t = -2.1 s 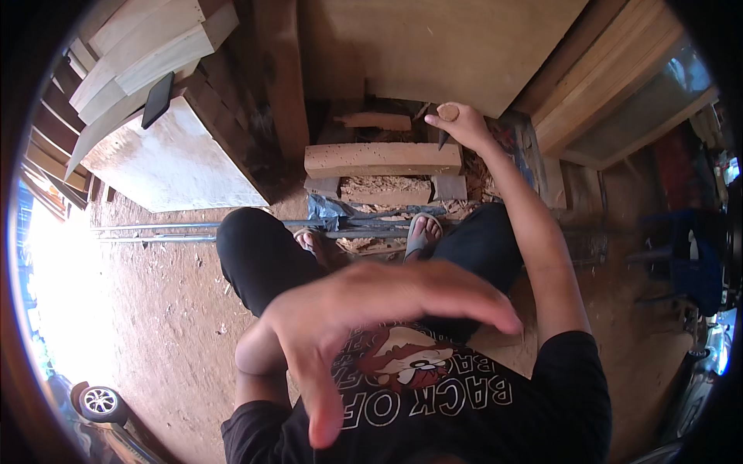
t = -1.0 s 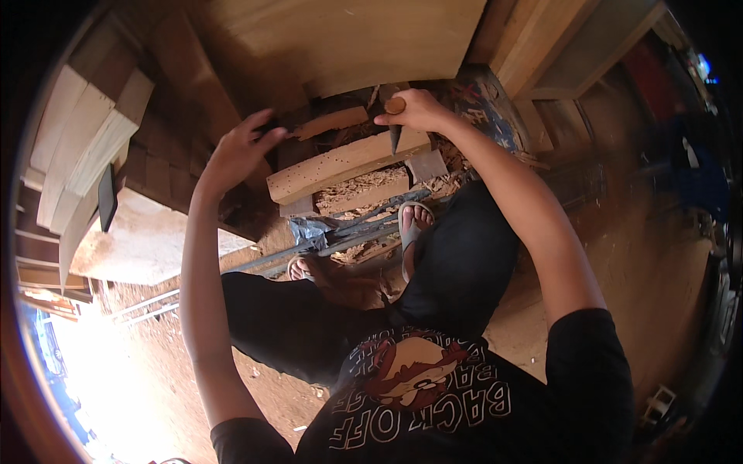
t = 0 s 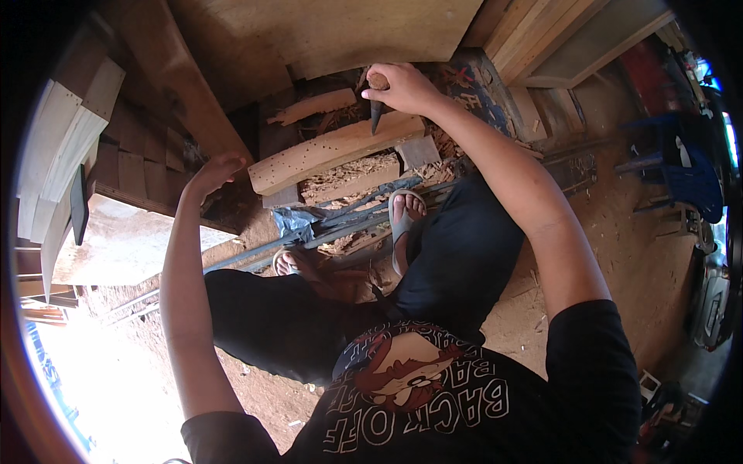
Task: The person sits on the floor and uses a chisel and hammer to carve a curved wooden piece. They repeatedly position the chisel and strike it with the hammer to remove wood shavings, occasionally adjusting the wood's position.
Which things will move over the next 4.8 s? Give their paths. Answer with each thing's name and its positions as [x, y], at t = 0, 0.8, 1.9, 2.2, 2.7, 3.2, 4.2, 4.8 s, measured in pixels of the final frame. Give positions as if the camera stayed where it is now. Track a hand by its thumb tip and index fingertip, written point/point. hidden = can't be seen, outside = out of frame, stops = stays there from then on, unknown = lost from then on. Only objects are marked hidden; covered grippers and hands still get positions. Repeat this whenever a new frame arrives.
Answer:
chisel with round wooden handle: [377, 100] [379, 102] [350, 120] [350, 122] [353, 125] [372, 122] [299, 111] [298, 135]
left hand: [244, 161]/[239, 157] [247, 164]/[250, 165] [259, 161]/[251, 154] [255, 161]/[250, 154] [226, 147]/[223, 141] [252, 136]/[244, 113] [313, 103]/[300, 90] [304, 135]/[293, 120]
right hand: [364, 96]/[372, 79] [371, 90]/[373, 81] [350, 115]/[346, 103] [349, 120]/[346, 109] [347, 125]/[341, 114] [364, 125]/[361, 114] [514, 95]/[514, 72] [486, 232]/[498, 224]

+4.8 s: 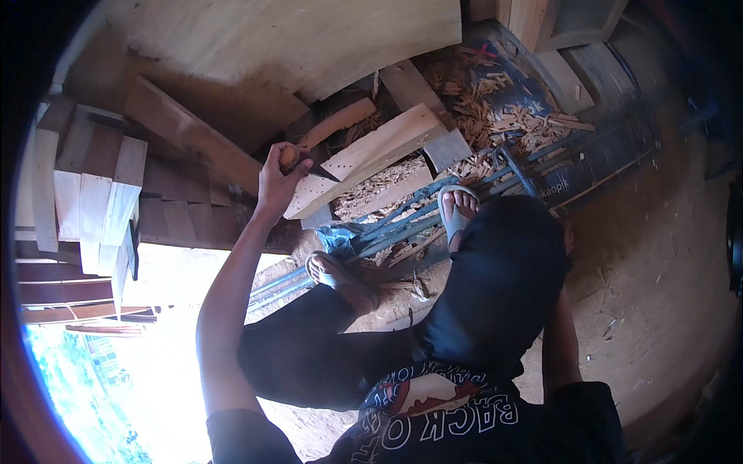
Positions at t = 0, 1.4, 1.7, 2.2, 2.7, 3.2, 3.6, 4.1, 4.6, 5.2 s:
chisel with round wooden handle: [304, 164] [323, 153] [334, 142] [341, 138] [343, 132] stops
claw hammer with blue-grey handle: [518, 175] [518, 175] [519, 168] [455, 51] [376, 86] [382, 42] outside outside [406, 17] [415, 69]
left hand: [309, 162]/[296, 150] [337, 146]/[320, 138] [353, 130]/[339, 129] [355, 128]/[347, 129] [357, 123]/[349, 126] [358, 122]/[350, 126] [357, 121]/[349, 124] [359, 121]/[351, 122] [359, 122]/[353, 120] [362, 127]/[352, 122]
right hand: [544, 228]/[556, 217] [486, 211]/[495, 210] [529, 212]/[534, 216] [525, 112]/[553, 127] [446, 104]/[474, 116] [441, 101]/[473, 116] [436, 64]/[467, 81] [435, 46]/[469, 68] [452, 65]/[476, 74] [472, 116]/[494, 126]

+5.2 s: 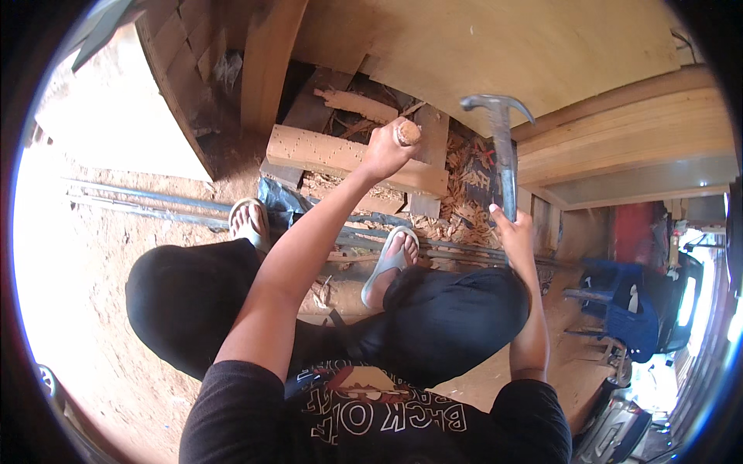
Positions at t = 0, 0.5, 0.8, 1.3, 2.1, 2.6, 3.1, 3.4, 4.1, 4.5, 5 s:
claw hammer with blue-grey handle: [506, 162] hidden hidden hidden hidden hidden hidden hidden [516, 199] [470, 173] [478, 173]
left hand: [416, 145]/[409, 132] [330, 31]/[362, 17] outside [305, 34]/[308, 29] [267, 144]/[276, 102] [276, 174]/[316, 133] [275, 159]/[303, 126] [278, 153]/[306, 118] [303, 161]/[319, 119] [310, 161]/[326, 125] [313, 160]/[326, 125]
right hand: [492, 209]/[498, 225] [434, 275]/[437, 280] [418, 267]/[422, 271] [407, 257]/[413, 260] [391, 239]/[399, 242] [387, 239]/[394, 243] [402, 249]/[405, 254] [425, 267]/[425, 272] [509, 247]/[508, 253] [498, 215]/[509, 223] [497, 211]/[504, 221]

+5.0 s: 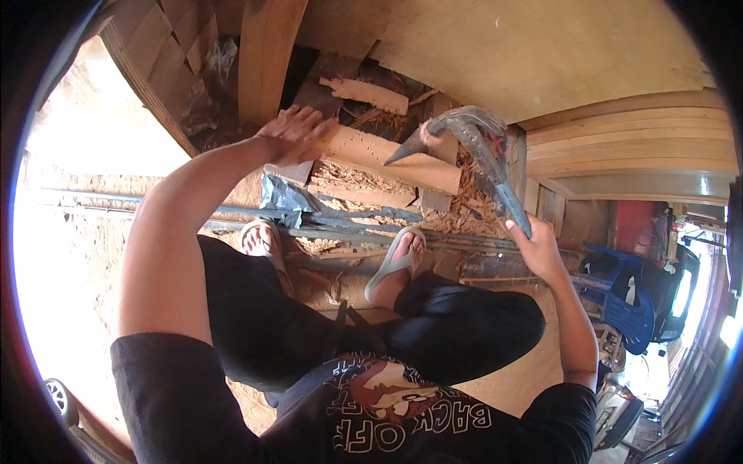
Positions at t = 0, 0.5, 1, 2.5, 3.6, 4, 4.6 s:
chisel with round wooden handle: [413, 143] [413, 143] [413, 143] [400, 160] [415, 146] [424, 141] [420, 139]
claw hammer with blue-grey handle: [496, 174] [497, 176] [494, 162] [484, 184] stops
right hand: [515, 220]/[520, 227] [514, 215]/[522, 231] [492, 190]/[498, 196] [409, 169]/[411, 152] [449, 118]/[474, 106] [408, 118]/[412, 134] [402, 126]/[412, 138]

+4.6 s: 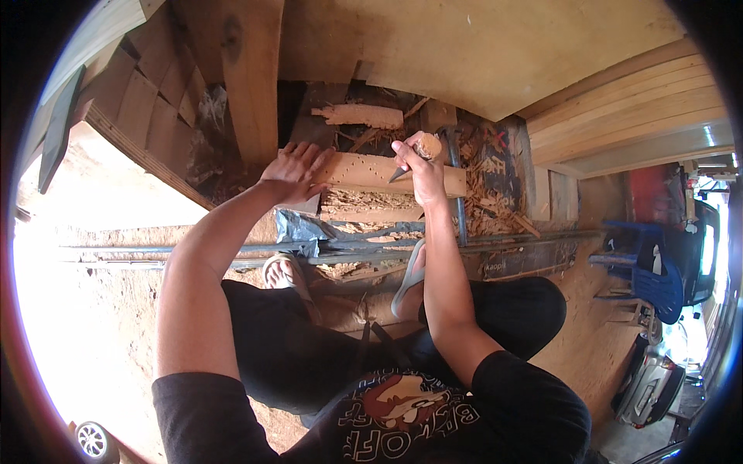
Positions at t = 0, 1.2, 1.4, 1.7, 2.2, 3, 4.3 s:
chisel with round wooden handle: [416, 155] [423, 159] [416, 155] [445, 164] [440, 178] stops
right hand: [396, 145]/[409, 154] [409, 139]/[423, 138] [393, 137]/[401, 135] [432, 148]/[437, 141] [431, 163]/[437, 158] [424, 173]/[431, 173] [432, 168]/[438, 167]

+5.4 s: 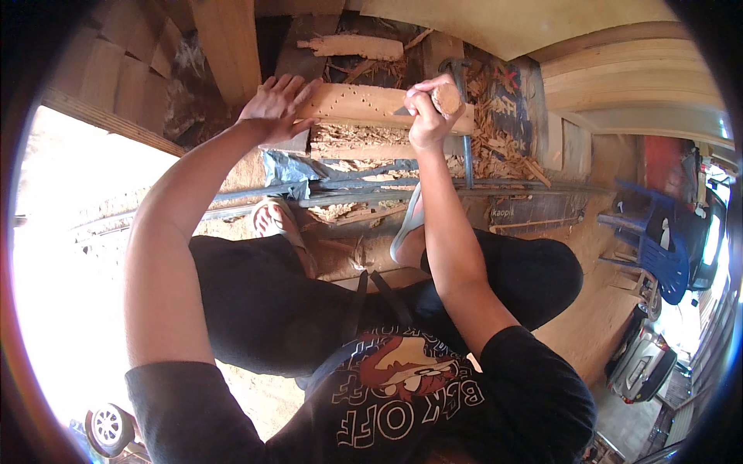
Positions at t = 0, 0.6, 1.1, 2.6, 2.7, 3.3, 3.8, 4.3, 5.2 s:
chisel with round wooden handle: [430, 103] [490, 117] [481, 129] [454, 126] [456, 120] [457, 117] [463, 124] [465, 146] [464, 145]
right hand: [415, 90]/[421, 91] [486, 95]/[489, 102] [469, 101]/[453, 109] [409, 108]/[412, 120] [414, 100]/[415, 112] [418, 93]/[418, 106] [421, 102]/[422, 117] [428, 122]/[427, 135] [429, 123]/[426, 138]

